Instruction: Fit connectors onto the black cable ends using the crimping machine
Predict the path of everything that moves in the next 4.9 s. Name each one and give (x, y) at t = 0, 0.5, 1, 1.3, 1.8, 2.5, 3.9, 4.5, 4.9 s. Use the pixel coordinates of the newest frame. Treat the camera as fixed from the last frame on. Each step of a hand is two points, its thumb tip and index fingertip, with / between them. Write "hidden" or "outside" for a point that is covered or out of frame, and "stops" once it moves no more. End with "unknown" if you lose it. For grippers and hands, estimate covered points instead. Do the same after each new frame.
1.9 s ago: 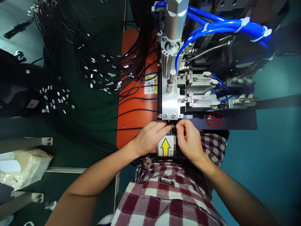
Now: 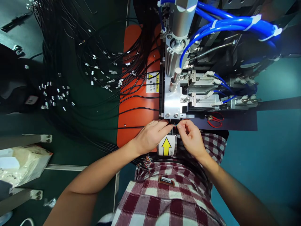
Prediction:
left hand: (169, 131)/(172, 126) (169, 131)/(172, 127) (169, 131)/(172, 127) (169, 131)/(171, 128) (168, 131)/(171, 127) (163, 136)/(171, 126) (169, 135)/(174, 126) (167, 135)/(174, 126) (163, 134)/(172, 126)
right hand: (178, 125)/(178, 128) (178, 125)/(177, 126) (177, 123)/(177, 128) (180, 124)/(179, 125) (178, 124)/(177, 127) (177, 130)/(176, 132) (178, 123)/(178, 128) (184, 121)/(178, 126) (177, 123)/(177, 127)

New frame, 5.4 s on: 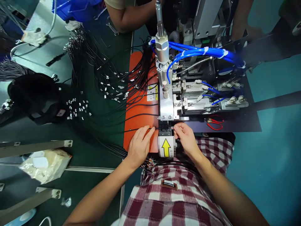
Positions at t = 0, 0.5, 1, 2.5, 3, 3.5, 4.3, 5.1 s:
black cable: (126, 131) (126, 132) (125, 132) (124, 111) (126, 117) stops
black cable: hidden hidden hidden hidden hidden hidden (108, 143) (120, 138)
left hand: (148, 138)/(155, 128) (159, 129)/(159, 130) (158, 129)/(160, 129) (143, 123)/(148, 114) (139, 162)/(140, 161) (127, 159)/(132, 155) (85, 141)/(92, 137) (168, 144)/(172, 139)
right hand: (174, 125)/(175, 129) (174, 125)/(175, 129) (174, 125)/(175, 129) (208, 135)/(205, 136) (197, 143)/(196, 144) (186, 148)/(186, 151) (137, 160)/(131, 153) (179, 143)/(177, 141)

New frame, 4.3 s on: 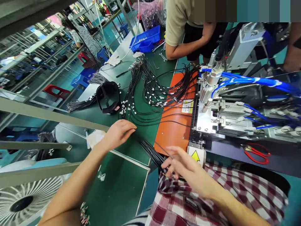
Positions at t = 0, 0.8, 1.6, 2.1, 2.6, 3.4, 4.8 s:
black cable: (147, 138) (160, 136) (162, 134) (161, 135) (161, 135) (164, 132) (162, 136)
left hand: (134, 131)/(138, 130) (202, 154)/(205, 151) (204, 146)/(200, 148) (205, 149)/(201, 152) (205, 151)/(203, 152) (202, 154)/(198, 156) (204, 153)/(202, 152)
right hand: (174, 157)/(167, 151) (214, 156)/(210, 155) (200, 152)/(200, 157) (209, 151)/(207, 154) (208, 156)/(205, 153) (204, 154)/(204, 160) (205, 156)/(203, 156)

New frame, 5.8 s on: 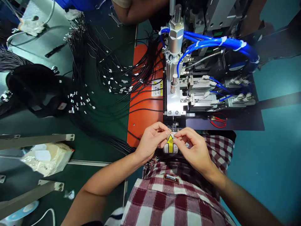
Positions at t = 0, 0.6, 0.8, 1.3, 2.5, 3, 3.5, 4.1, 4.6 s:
left hand: (172, 130)/(168, 134) (171, 132)/(168, 135) (171, 132)/(168, 135) (173, 135)/(168, 137) (174, 135)/(170, 138) (174, 134)/(170, 137) (172, 133)/(169, 137) (175, 140)/(173, 142) (175, 141)/(172, 143)
right hand: (175, 139)/(175, 138) (172, 137)/(173, 138) (172, 136)/(173, 137) (175, 137)/(175, 139) (177, 140)/(176, 141) (174, 137)/(174, 139) (170, 139)/(170, 143) (177, 140)/(177, 145) (177, 138)/(178, 142)

